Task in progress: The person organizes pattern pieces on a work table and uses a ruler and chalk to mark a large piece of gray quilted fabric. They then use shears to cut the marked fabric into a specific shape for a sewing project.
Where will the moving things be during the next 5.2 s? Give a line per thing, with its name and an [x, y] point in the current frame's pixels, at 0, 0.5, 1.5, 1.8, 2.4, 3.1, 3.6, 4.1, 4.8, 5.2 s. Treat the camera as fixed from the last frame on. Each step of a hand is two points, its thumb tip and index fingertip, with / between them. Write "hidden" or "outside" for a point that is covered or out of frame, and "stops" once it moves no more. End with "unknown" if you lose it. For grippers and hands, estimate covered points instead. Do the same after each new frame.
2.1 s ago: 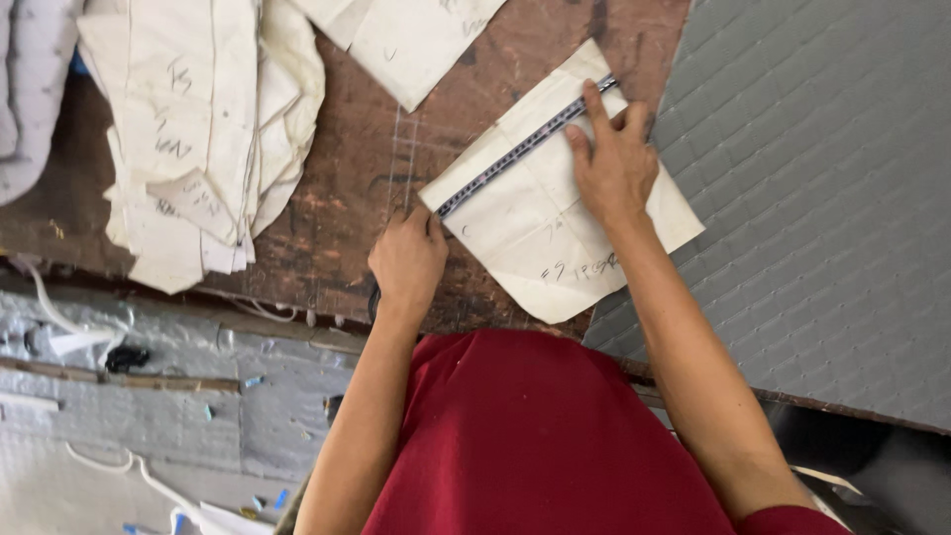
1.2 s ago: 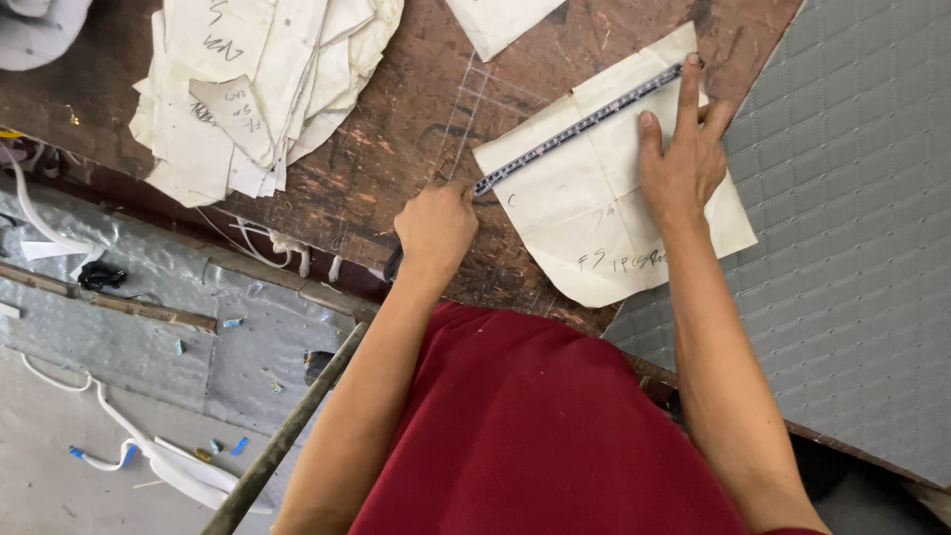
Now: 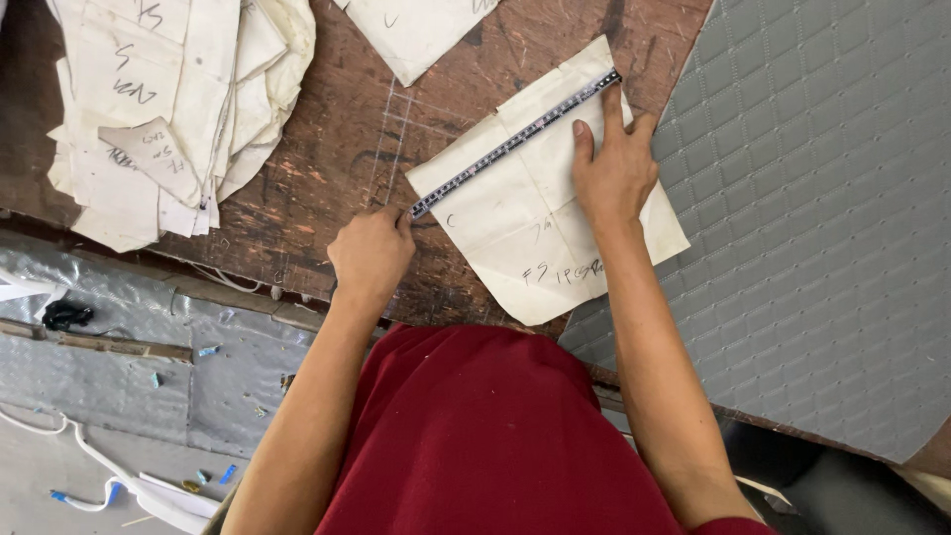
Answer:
black tape measure: [501, 152] [492, 139] [494, 134] [494, 136] [498, 142] [503, 144] [448, 73] [514, 18] [720, 183] [625, 165]
cream pattern piece marked FS 1P: [547, 196] [547, 196] [547, 196] [547, 196] [547, 196] [547, 196] [524, 130] [475, 29] [587, 97] [587, 97]
left hand: [406, 215]/[398, 224] [399, 208]/[390, 216] [394, 197]/[383, 207] [394, 197]/[383, 206] [401, 199]/[390, 207] [403, 201]/[395, 212] [355, 199]/[346, 217] [404, 142]/[384, 165] [625, 218]/[600, 213] [590, 198]/[571, 208]
right hand: [579, 126]/[614, 85] [560, 131]/[608, 85] [579, 113]/[600, 80] [580, 111]/[600, 79] [576, 113]/[602, 72] [585, 124]/[624, 70] [618, 126]/[626, 123] [555, 134]/[561, 112] [752, 320]/[770, 302] [892, 322]/[917, 317]

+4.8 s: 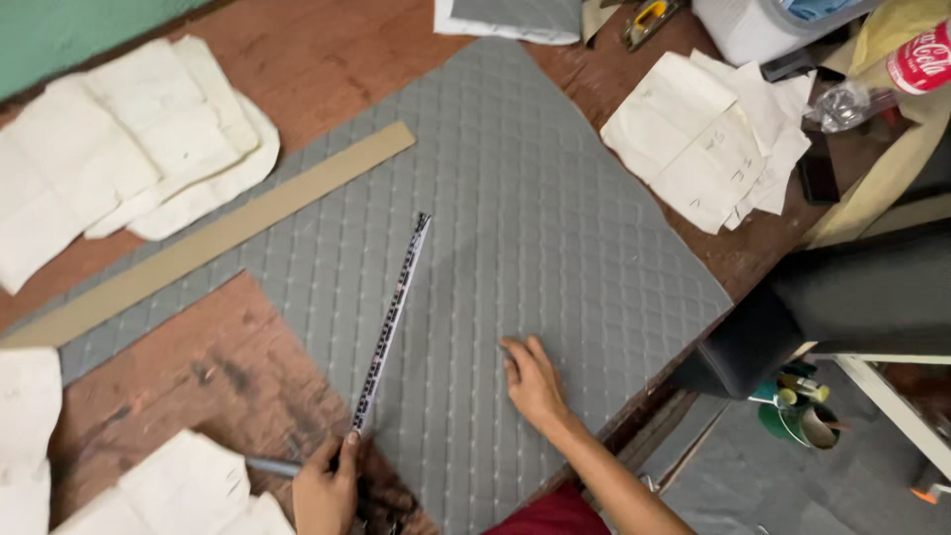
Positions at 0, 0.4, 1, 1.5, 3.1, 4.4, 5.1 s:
black tape measure: [386, 334] [362, 362] [364, 356] [366, 348] [275, 341] outside outside
cream pattern piece marked FS 1P: [186, 498] [186, 498] [186, 498] [186, 498] [186, 498] [30, 252] [81, 225]
cream pattern piece marked FC: [684, 141] [684, 141] [695, 90] [688, 70] hidden hidden [649, 110]
small stack of white pattern pieces: [743, 131] [743, 131] [757, 91] [745, 99] hidden hidden [708, 132]
left hand: [351, 436]/[346, 443] [362, 411]/[365, 425] [365, 409]/[371, 429] [363, 419]/[369, 442] [322, 440]/[336, 443] outside outside
right hand: [507, 359]/[502, 337] [584, 240]/[589, 220] [633, 170]/[637, 151] [655, 132]/[646, 104] [594, 192]/[596, 183] [191, 240]/[185, 235] [402, 449]/[395, 423]

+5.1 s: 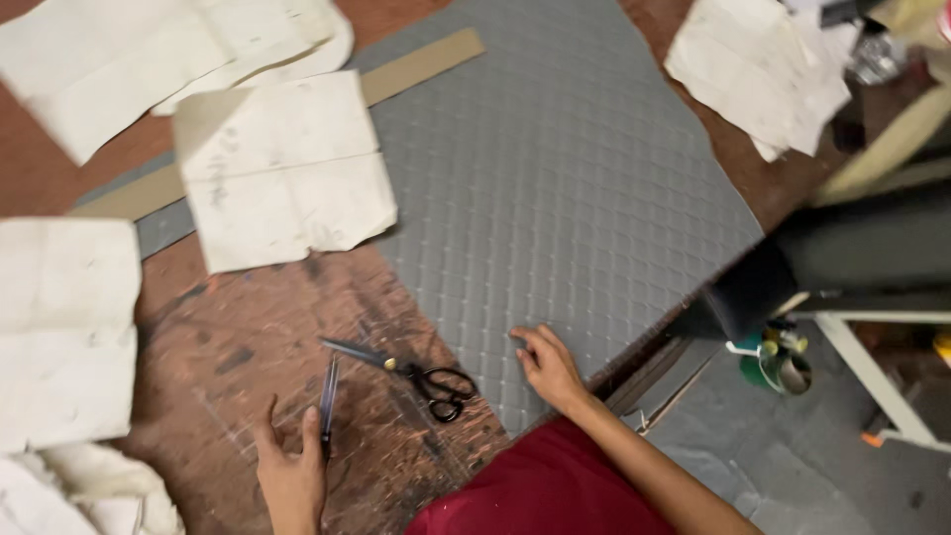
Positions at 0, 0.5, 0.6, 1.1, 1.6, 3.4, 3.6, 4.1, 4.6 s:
black tape measure: [327, 416] [613, 279] [578, 282] hidden hidden hidden hidden hidden hidden
cream pattern piece marked FC: [736, 67] [736, 67] [736, 67] [691, 18] [742, 67] hidden hidden hidden outside
large gray quilted fabric: [557, 201] [557, 201] [557, 201] [557, 201] [557, 201] [557, 201] [557, 201] [557, 201] [479, 127]
left hand: [313, 412]/[287, 401] [566, 293]/[544, 279] [538, 292]/[520, 281] [527, 260]/[503, 243] [521, 247]/[489, 219] unknown
right hand: [520, 349]/[513, 329] [711, 227]/[734, 212] [755, 177]/[797, 174] [732, 39]/[750, 29] [791, 93]/[805, 79] [636, 206]/[634, 187] [652, 190]/[649, 175] [676, 144]/[677, 146] [638, 211]/[623, 205]

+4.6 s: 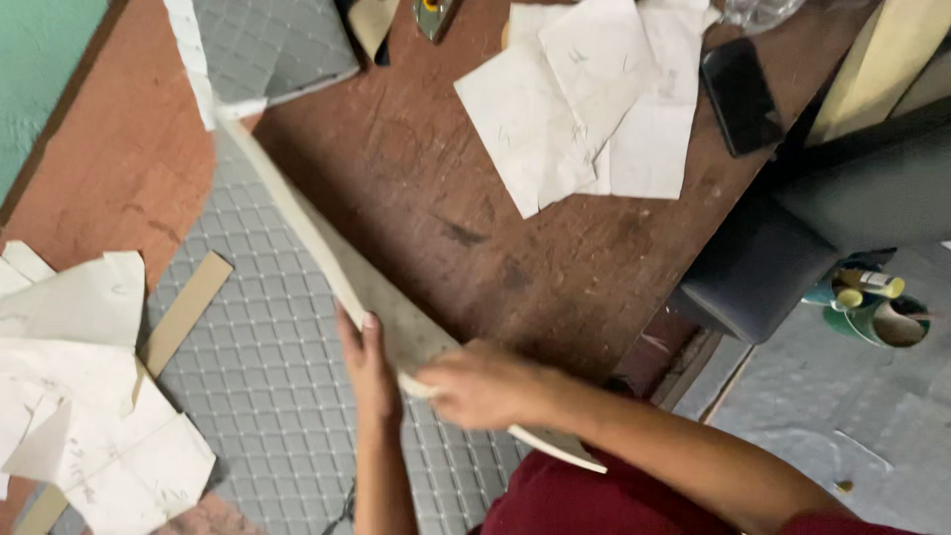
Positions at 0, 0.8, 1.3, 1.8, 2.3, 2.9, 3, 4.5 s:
black tape measure: hidden hidden hidden hidden [373, 489] [373, 489] [396, 500] [394, 499]
cream pattern piece marked FS 1P: [119, 438] [119, 438] [119, 438] [119, 438] [119, 438] [119, 438] [119, 438] outside
small stack of white pattern pieces: [582, 104] [534, 26] [570, 23] outside outside [464, 318] [464, 318] hidden
large gray quilted fabric: [305, 349] [304, 312] [312, 309] [327, 305] [322, 316] [414, 285] stops
small white chalk stick: hidden hidden hidden hidden [500, 97] [536, 101] [540, 148] hidden
left hand: [372, 321]/[350, 297] [332, 304]/[328, 298] [348, 297]/[342, 294] [382, 264]/[376, 259] [405, 276]/[398, 278] [447, 420]/[429, 395] [434, 489]/[400, 464] outside
right hand: [436, 404]/[429, 393] [538, 67]/[589, 39] [611, 72]/[665, 56] [595, 69]/[626, 64] [695, 32]/outside [544, 107]/[527, 79] [552, 148]/[539, 136] [202, 486]/[167, 466]

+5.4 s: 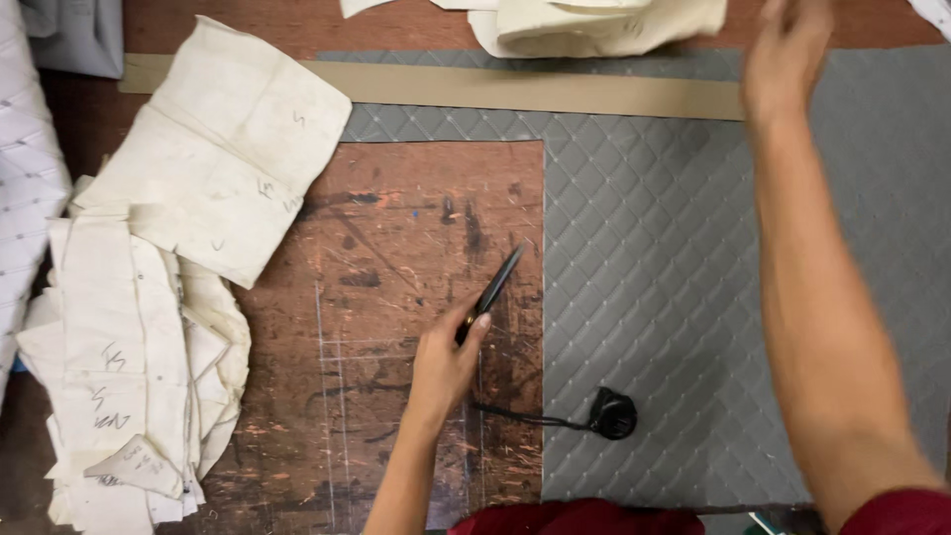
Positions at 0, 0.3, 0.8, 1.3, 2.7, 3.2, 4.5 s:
black tape measure: [611, 415] [611, 415] [607, 435] [629, 408] [587, 183] [595, 167] [630, 166]
cream pattern piece marked FS 1P: [594, 22] [612, 139] [608, 129] hidden [537, 110] stops
black tailor's shears: [478, 309] [458, 287] [388, 318] stops
small white chalk stick: hidden [660, 374] hidden hidden [720, 230] hidden hidden
left hand: [485, 321]/[475, 295] [476, 287]/[471, 259] [528, 149]/[490, 90] unknown
right hand: [777, 5]/[753, 22] [621, 366]/[617, 338] [596, 469]/[597, 402] [617, 426]/[634, 384] [707, 179]/[717, 170] [691, 161]/[695, 147] [762, 151]/[764, 144]

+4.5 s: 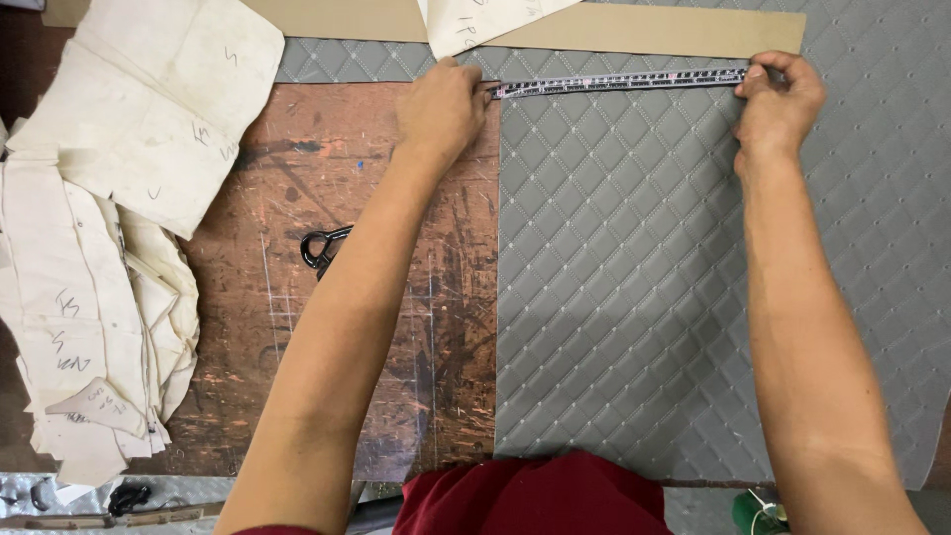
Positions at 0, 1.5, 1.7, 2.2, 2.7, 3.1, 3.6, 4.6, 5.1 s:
black tape measure: [606, 82] [615, 81] [611, 82] [609, 86] [609, 78] [608, 80] [603, 84] [589, 394] [567, 452]
small white chalk stick: hidden [736, 183] [739, 172] [715, 178] [740, 133] [750, 100] [735, 104] [712, 343] [702, 454]
left hand: [486, 94]/[474, 89] [487, 89]/[472, 82] [485, 93]/[472, 86] [485, 89]/[472, 82] [484, 89]/[469, 83] [489, 91]/[472, 88] [487, 90]/[473, 87] [473, 404]/[463, 390] [469, 462]/[468, 446]
right hand: [753, 70]/[756, 61] [727, 175]/[723, 165] [735, 168]/[722, 166] [716, 179]/[713, 173] [742, 147]/[742, 134] [750, 99]/[754, 95] [742, 108]/[742, 102] [745, 391]/[738, 375] [671, 450]/[680, 444]

